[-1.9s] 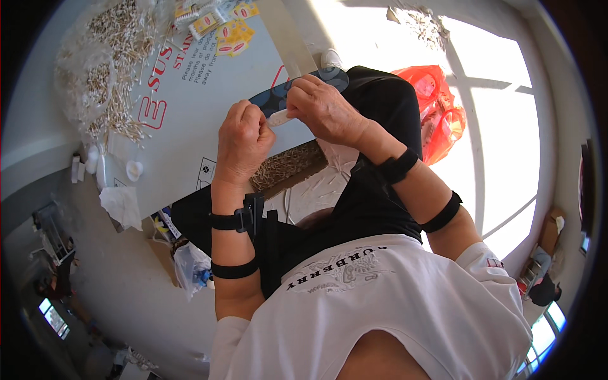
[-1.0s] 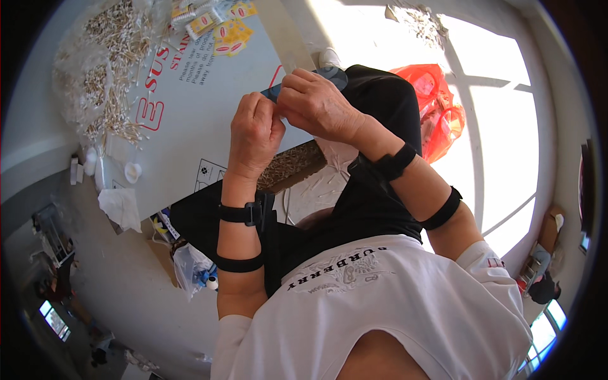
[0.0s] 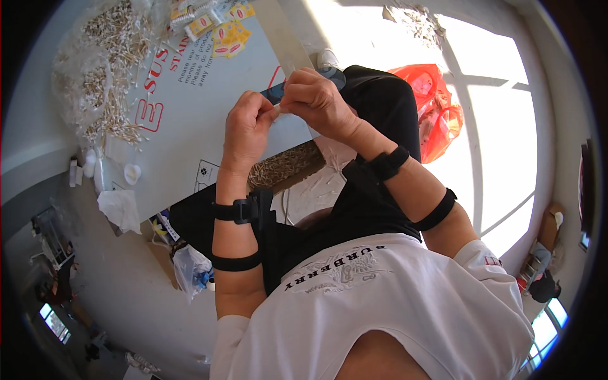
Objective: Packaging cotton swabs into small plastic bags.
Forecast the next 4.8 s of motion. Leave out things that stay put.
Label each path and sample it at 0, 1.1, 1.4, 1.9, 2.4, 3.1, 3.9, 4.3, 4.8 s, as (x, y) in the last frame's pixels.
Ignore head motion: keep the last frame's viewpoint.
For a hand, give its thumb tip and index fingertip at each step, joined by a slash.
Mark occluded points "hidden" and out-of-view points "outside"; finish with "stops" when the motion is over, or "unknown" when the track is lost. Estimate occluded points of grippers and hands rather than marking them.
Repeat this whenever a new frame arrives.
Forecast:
small clear bag of cotton swabs with yellow label: (278, 110) (280, 122) (279, 122) (279, 122) (281, 122) (283, 122) (299, 157) (309, 179) (313, 186)
left hand: (278, 111)/(267, 112) (280, 129)/(276, 114) (279, 130)/(276, 117) (277, 129)/(276, 116) (279, 126)/(275, 119) (270, 129)/(273, 126) (312, 170)/(296, 145) (327, 190)/(309, 164) (325, 193)/(313, 178)
right hand: (285, 111)/(292, 106) (291, 125)/(284, 114) (291, 127)/(286, 118) (290, 127)/(286, 116) (291, 126)/(289, 116) (293, 125)/(297, 117) (310, 178)/(306, 141) (321, 187)/(314, 162) (325, 189)/(320, 170)

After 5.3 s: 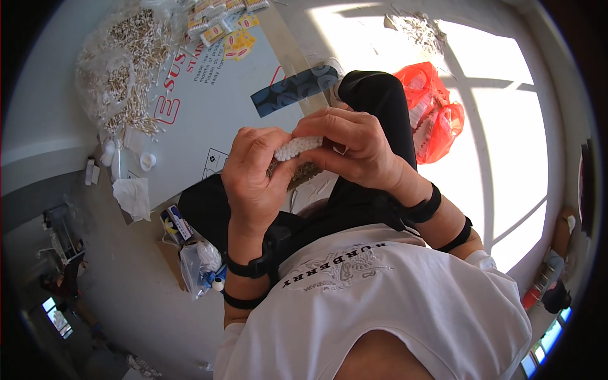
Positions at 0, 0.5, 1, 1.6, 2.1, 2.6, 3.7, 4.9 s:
small clear bag of cotton swabs with yellow label: (297, 148) (289, 122) (289, 124) (289, 125) (288, 123) (296, 126) (289, 126) (295, 137)
left hand: (296, 156)/(289, 137) (288, 126)/(285, 113) (285, 126)/(284, 115) (280, 128)/(281, 119) (282, 128)/(282, 117) (281, 88)/(267, 70) (284, 115)/(273, 106) (287, 143)/(288, 129)
right hand: (305, 166)/(297, 133) (294, 124)/(291, 111) (296, 127)/(292, 115) (301, 126)/(294, 116) (299, 125)/(293, 112) (309, 121)/(317, 107) (295, 142)/(289, 138) (304, 144)/(297, 129)

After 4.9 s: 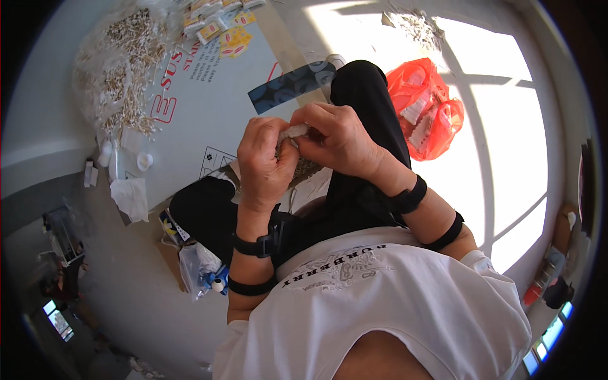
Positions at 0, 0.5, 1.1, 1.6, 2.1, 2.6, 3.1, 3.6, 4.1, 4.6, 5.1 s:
left hand: (285, 139)/(285, 124) (280, 144)/(280, 128) (274, 142)/(276, 128) (284, 145)/(284, 132) (290, 141)/(283, 127) (300, 143)/(288, 125) (316, 143)/(303, 121) (304, 148)/(291, 121) (313, 147)/(298, 119) (314, 146)/(300, 122) (315, 146)/(301, 127)

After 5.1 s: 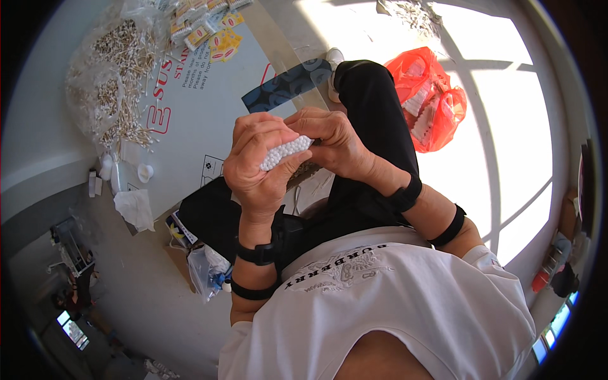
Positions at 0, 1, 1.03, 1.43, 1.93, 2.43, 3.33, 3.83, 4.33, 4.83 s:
small clear bag of cotton swabs with yellow label: (285, 152) (289, 146) (289, 145) (285, 148) (284, 150) (283, 142) (288, 136) (288, 136) (295, 137) (289, 136)
left hand: (312, 154)/(297, 137) (304, 155)/(285, 134) (301, 156)/(282, 135) (293, 158)/(277, 139) (298, 159)/(280, 138) (295, 150)/(281, 133) (287, 143)/(282, 127) (284, 142)/(283, 122) (288, 141)/(288, 123) (283, 142)/(281, 124)
right hand: (292, 156)/(280, 136) (296, 154)/(284, 134) (297, 154)/(285, 133) (302, 155)/(291, 134) (301, 156)/(291, 136) (299, 151)/(289, 131) (300, 136)/(292, 127) (298, 141)/(289, 131) (303, 143)/(293, 128) (299, 134)/(293, 130)

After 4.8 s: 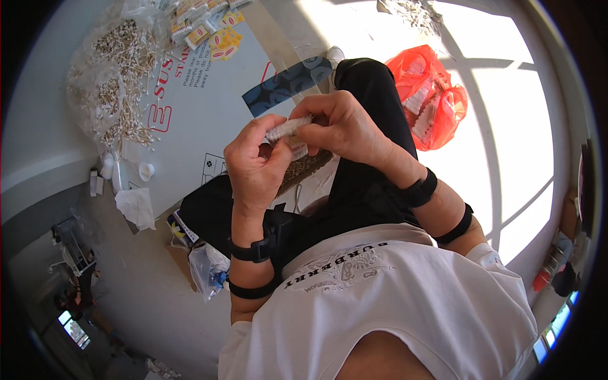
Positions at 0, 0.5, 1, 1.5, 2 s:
left hand: (283, 140)/(281, 122) (288, 139)/(285, 123) (288, 140)/(286, 123) (292, 138)/(289, 120) (306, 136)/(289, 119)
right hand: (299, 131)/(293, 128) (300, 128)/(293, 126) (304, 134)/(298, 123) (304, 128)/(298, 122) (301, 144)/(293, 129)

